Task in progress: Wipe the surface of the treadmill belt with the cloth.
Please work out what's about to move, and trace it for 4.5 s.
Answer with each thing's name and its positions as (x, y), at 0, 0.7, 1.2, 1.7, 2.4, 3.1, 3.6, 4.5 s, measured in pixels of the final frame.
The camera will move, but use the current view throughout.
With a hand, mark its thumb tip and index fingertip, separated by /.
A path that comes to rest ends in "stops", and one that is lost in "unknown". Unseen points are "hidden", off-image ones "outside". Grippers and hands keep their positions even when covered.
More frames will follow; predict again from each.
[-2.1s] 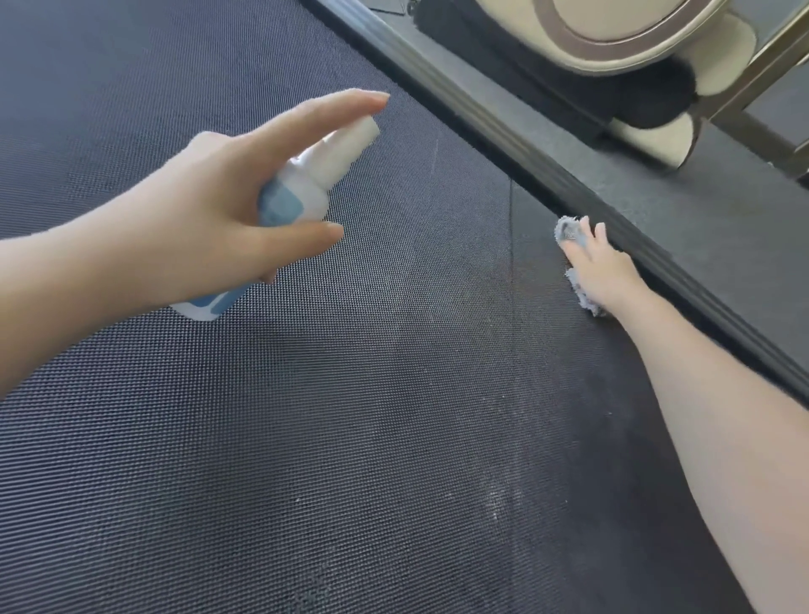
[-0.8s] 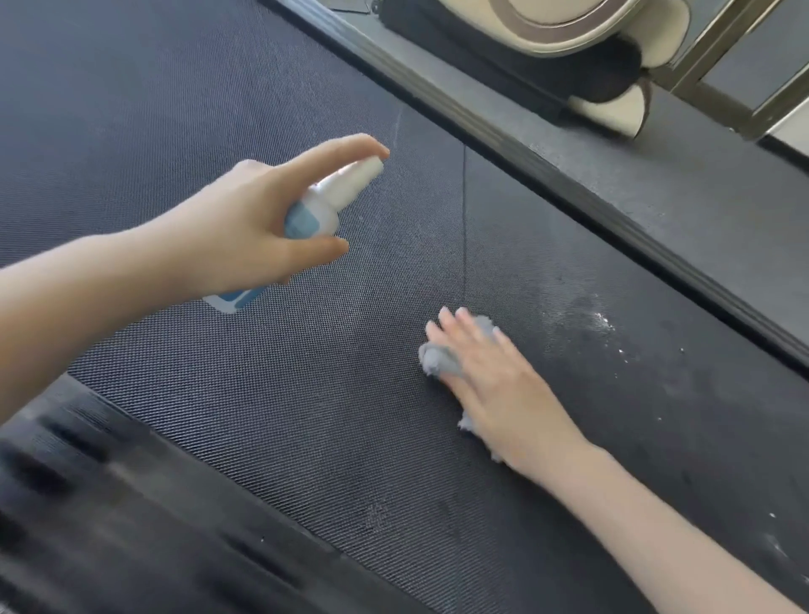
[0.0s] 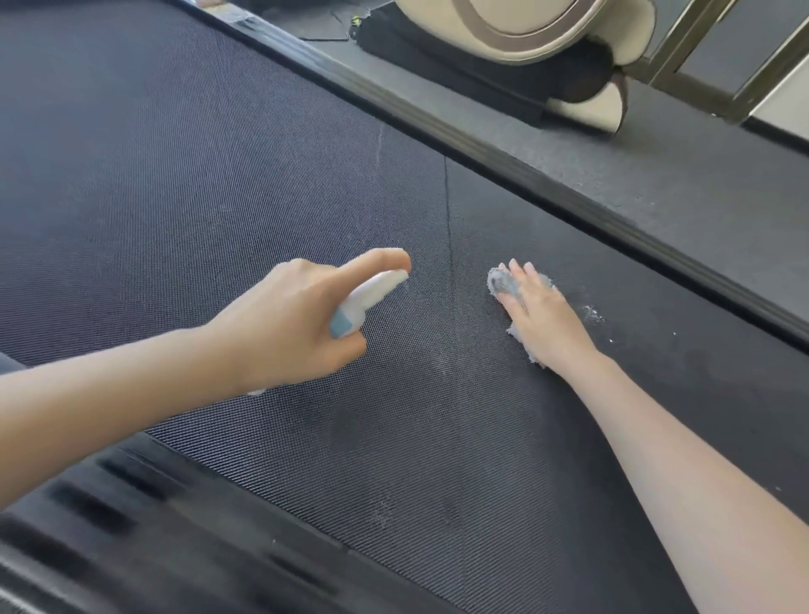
white and blue spray bottle: (343, 323) (349, 330) (346, 279) (348, 269) (340, 259) (341, 256) (349, 244) (320, 236)
small gray cloth: (520, 305) (520, 307) (397, 410) (495, 313) (437, 385) (403, 436) (470, 348) (518, 288)
left hand: (357, 331)/(404, 261) (364, 331)/(413, 258) (360, 288)/(398, 208) (365, 275)/(400, 197) (359, 268)/(395, 187) (362, 264)/(402, 178) (364, 252)/(409, 165) (340, 245)/(382, 159)
right hand: (502, 291)/(505, 261) (503, 294)/(508, 263) (384, 433)/(365, 379) (485, 312)/(478, 281) (433, 404)/(413, 355) (393, 461)/(374, 400) (452, 346)/(445, 306) (501, 264)/(520, 245)

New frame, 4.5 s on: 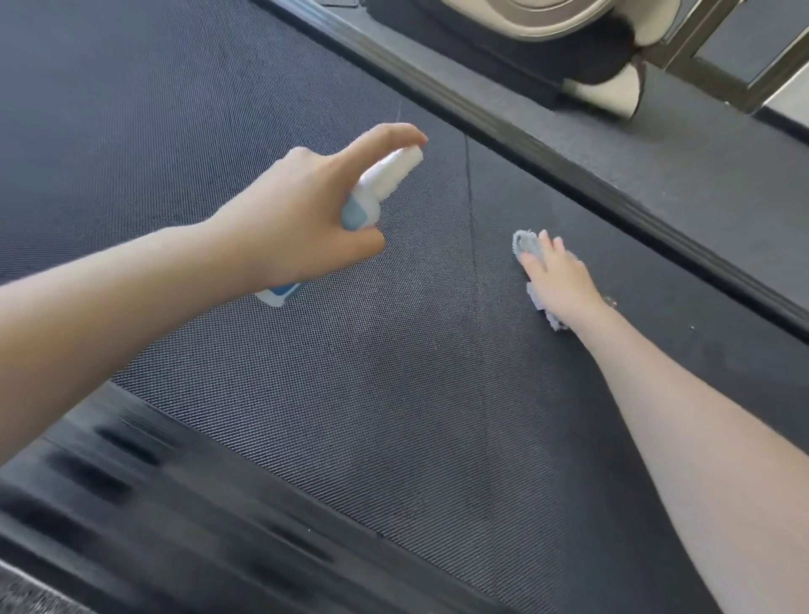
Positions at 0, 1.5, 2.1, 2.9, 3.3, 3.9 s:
white and blue spray bottle: (354, 215) (442, 260) (485, 310) (499, 260) (513, 254) (558, 207)
small gray cloth: (540, 276) (505, 394) (551, 309) (570, 284) (634, 264) (646, 274)
left hand: (374, 225)/(424, 133) (459, 269)/(512, 184) (505, 308)/(552, 214) (513, 260)/(562, 190) (528, 255)/(573, 198) (562, 198)/(587, 158)
right hand: (525, 251)/(544, 231) (490, 406)/(474, 350) (537, 298)/(530, 264) (558, 277)/(547, 248) (634, 253)/(632, 234) (647, 264)/(645, 247)

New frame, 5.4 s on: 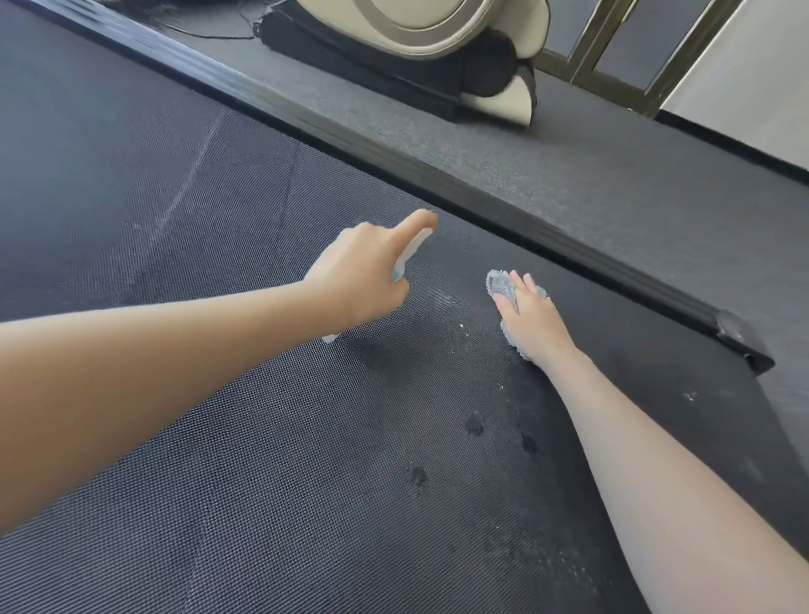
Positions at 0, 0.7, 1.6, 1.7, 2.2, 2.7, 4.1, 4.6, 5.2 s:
white and blue spray bottle: (392, 275) (314, 258) (308, 265) (309, 262) (316, 254) (280, 242) (304, 226) (274, 237) (285, 270)
small gray cloth: (513, 309) (429, 304) (467, 293) (481, 284) (503, 276) (327, 377) (398, 234) (359, 325) (508, 290)
left hand: (393, 269)/(426, 220) (332, 259)/(359, 189) (325, 264)/(349, 200) (325, 260)/(351, 195) (337, 256)/(360, 190) (300, 241)/(322, 166) (325, 225)/(342, 160) (299, 240)/(314, 171) (309, 270)/(333, 207)
right hand: (499, 291)/(507, 270) (424, 312)/(414, 275) (454, 291)/(450, 259) (465, 272)/(467, 246) (486, 260)/(494, 239) (314, 396)/(293, 345) (396, 221)/(394, 196) (347, 332)/(340, 289) (494, 282)/(504, 258)

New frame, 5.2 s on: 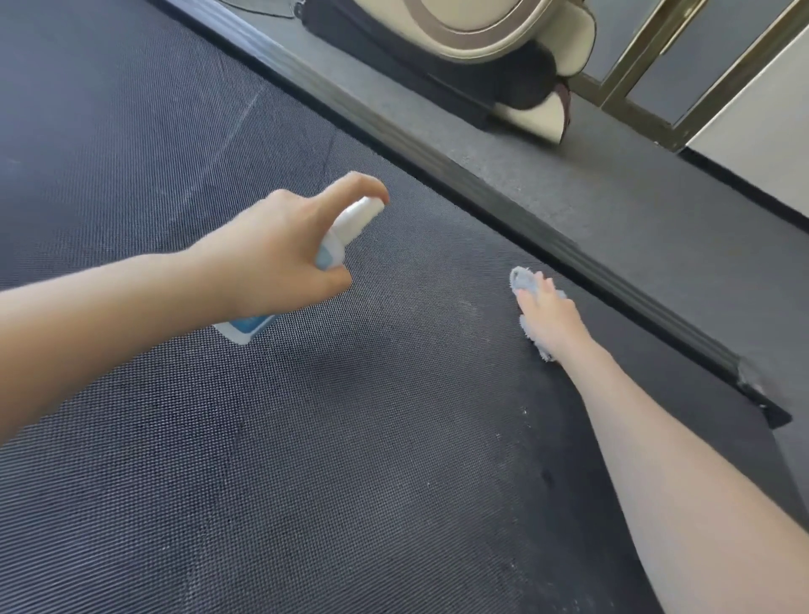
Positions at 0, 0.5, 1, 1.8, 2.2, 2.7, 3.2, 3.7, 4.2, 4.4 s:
white and blue spray bottle: (320, 260) (316, 276) (259, 286) (264, 281) (314, 280) (374, 310) (435, 406) (523, 553) (468, 597) outside
small gray cloth: (533, 309) (305, 492) (453, 423) (214, 528) outside (413, 500) (596, 383) (612, 449) outside outside
left hand: (345, 263)/(381, 198) (340, 279)/(381, 206) (313, 294)/(335, 199) (328, 298)/(344, 199) (377, 299)/(400, 203) (426, 325)/(448, 238) (496, 403)/(509, 305) (590, 544)/(614, 431) (549, 584)/(570, 473) outside/(578, 485)
right hand: (521, 299)/(533, 276) (296, 510)/(285, 439) (430, 421)/(427, 365) (204, 557)/(195, 461) outside/(234, 583) (401, 522)/(388, 448) (588, 374)/(591, 340) (600, 441)/(592, 395) outside outside/(492, 594)

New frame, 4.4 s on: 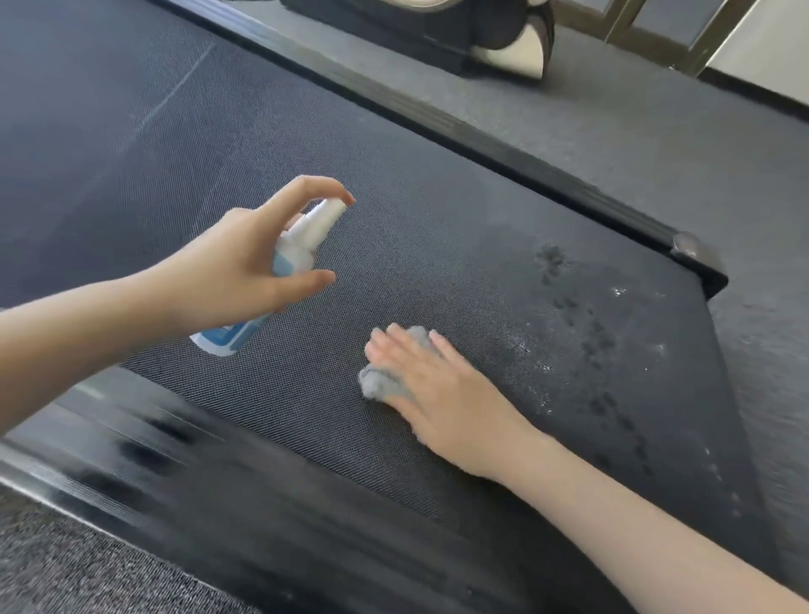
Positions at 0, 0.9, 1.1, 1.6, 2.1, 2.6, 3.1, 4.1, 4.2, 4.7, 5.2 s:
white and blue spray bottle: (281, 268) (367, 301) (380, 297) (378, 269) (351, 271) (342, 265) (341, 247) (420, 193) (436, 185) (484, 164) (520, 208)
small gray cloth: (398, 373) (551, 309) (550, 309) (481, 361) (487, 335) (415, 338) (394, 434) (532, 206) (534, 207) (570, 231) (592, 247)
left hand: (339, 276)/(351, 203) (384, 300)/(414, 248) (391, 296)/(421, 243) (393, 267)/(417, 207) (372, 271)/(395, 212) (367, 266)/(390, 199) (363, 248)/(389, 185) (435, 192)/(458, 146) (450, 184)/(472, 142) (485, 152)/(510, 120) (520, 203)/(550, 170)
right hand: (403, 390)/(373, 357) (538, 297)/(544, 266) (538, 298)/(544, 267) (488, 374)/(457, 351) (491, 340)/(468, 310) (414, 349)/(391, 338) (393, 449)/(365, 398) (521, 200)/(522, 180) (529, 203)/(528, 189) (564, 226)/(565, 213) (585, 242)/(584, 227)

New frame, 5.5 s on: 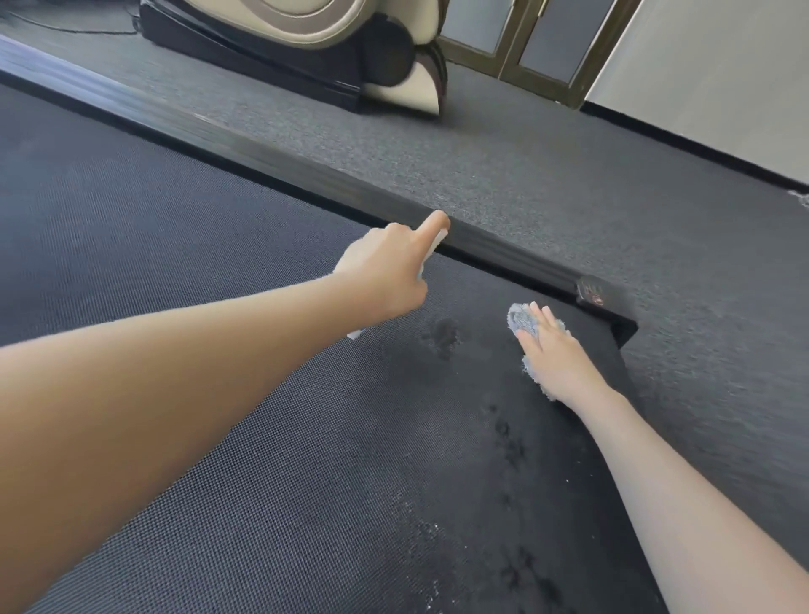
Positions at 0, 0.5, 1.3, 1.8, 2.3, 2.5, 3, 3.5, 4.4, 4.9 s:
white and blue spray bottle: (412, 273) (452, 273) (351, 500) outside outside outside (229, 608) (176, 532) (125, 539) (173, 513)
small gray cloth: (535, 343) (564, 372) (561, 396) (549, 440) (550, 454) (548, 452) (424, 595) (435, 565) outside (430, 487)
left hand: (409, 268)/(434, 226) (458, 267)/(481, 223) (369, 483)/(435, 438) outside outside outside (258, 605)/(345, 486) (206, 538)/(280, 407) (169, 553)/(241, 395) (211, 526)/(273, 391)
right hand: (524, 329)/(528, 302) (552, 357)/(558, 327) (551, 383)/(560, 351) (537, 428)/(548, 386) (536, 442)/(546, 399) (536, 439)/(547, 399) outside/(389, 547) (441, 588)/(403, 519) outside (443, 508)/(397, 469)

